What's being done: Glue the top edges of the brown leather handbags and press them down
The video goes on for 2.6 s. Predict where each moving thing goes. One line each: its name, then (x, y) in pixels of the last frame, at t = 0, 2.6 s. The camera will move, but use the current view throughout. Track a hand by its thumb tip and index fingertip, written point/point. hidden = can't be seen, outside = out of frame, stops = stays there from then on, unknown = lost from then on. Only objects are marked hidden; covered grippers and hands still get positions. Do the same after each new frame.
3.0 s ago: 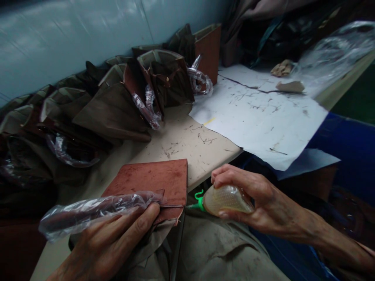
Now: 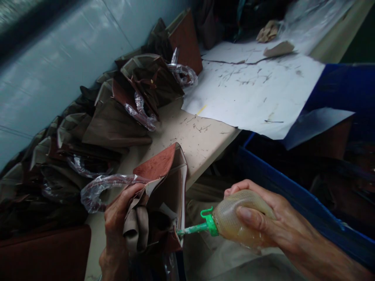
glue squeeze bottle with green nozzle: (239, 219) (180, 131)
brown leather handbag with plastic-wrapped handles: (156, 203) (165, 169)
left hand: (142, 199)/(146, 188) (135, 193)/(142, 194)
right hand: (234, 207)/(229, 203) (177, 108)/(169, 118)

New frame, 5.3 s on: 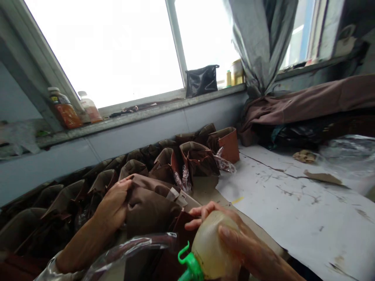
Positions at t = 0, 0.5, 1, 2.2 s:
glue squeeze bottle with green nozzle: (212, 248) (210, 236) (249, 257) (213, 197)
brown leather handbag with plastic-wrapped handles: (154, 238) (150, 214) (162, 244) (176, 250)
left hand: (141, 186)/(142, 177) (144, 148)/(141, 149) unknown
right hand: (221, 226)/(204, 222) (220, 227)/(202, 214) (254, 235)/(233, 239) (216, 185)/(205, 181)

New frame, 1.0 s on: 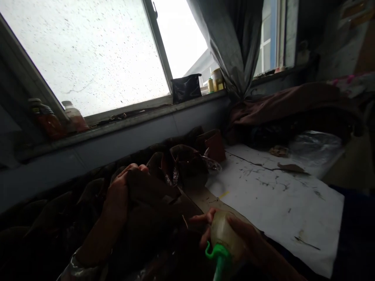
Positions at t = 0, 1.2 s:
glue squeeze bottle with green nozzle: (226, 238) (201, 194)
brown leather handbag with plastic-wrapped handles: (154, 238) (169, 246)
right hand: (229, 219)/(214, 226) (202, 183)/(193, 181)

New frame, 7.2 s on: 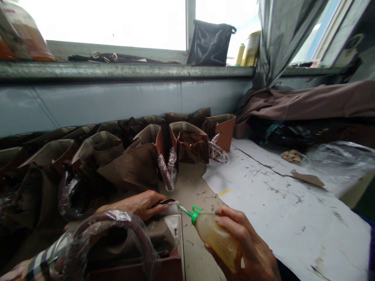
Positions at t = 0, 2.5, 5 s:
glue squeeze bottle with green nozzle: (217, 238) (235, 232) (237, 263)
right hand: (213, 242)/(216, 225) (230, 244)/(231, 222) (233, 269)/(229, 254)

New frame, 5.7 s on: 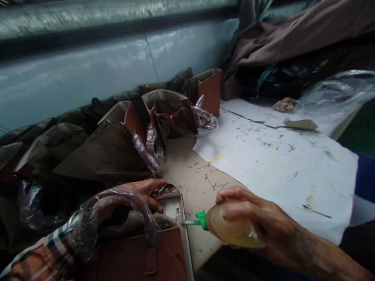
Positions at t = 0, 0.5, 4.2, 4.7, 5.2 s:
glue squeeze bottle with green nozzle: (231, 226) (230, 220) outside outside (248, 264)
brown leather handbag with plastic-wrapped handles: (139, 240) hidden (122, 275) (123, 277) (121, 272)
right hand: (228, 232)/(225, 221) (226, 231)/(224, 216) outside outside outside/(235, 263)

